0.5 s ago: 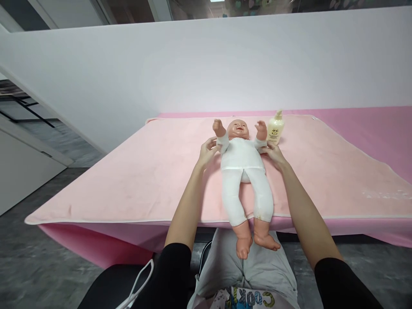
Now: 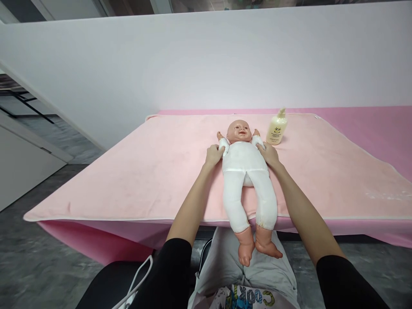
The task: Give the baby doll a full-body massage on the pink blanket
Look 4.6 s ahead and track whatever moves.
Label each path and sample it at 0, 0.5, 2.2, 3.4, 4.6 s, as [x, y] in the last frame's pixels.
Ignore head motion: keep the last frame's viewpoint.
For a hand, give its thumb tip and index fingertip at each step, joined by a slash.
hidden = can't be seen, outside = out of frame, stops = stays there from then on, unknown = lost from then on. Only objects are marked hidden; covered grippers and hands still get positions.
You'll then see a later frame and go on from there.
left hand: [224, 147]/[221, 154] [225, 143]/[225, 143] [225, 143]/[223, 151] stops
right hand: [257, 145]/[257, 148] [260, 142]/[261, 143] [263, 144]/[261, 145] [267, 148]/[266, 148] [263, 144]/[262, 144]

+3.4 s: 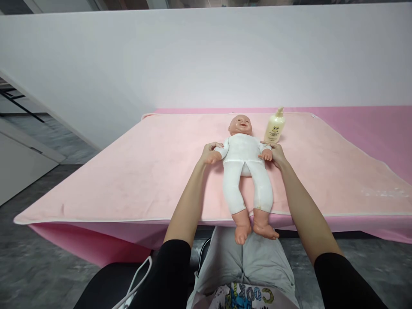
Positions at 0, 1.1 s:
baby doll in white outfit: [245, 160] [247, 169]

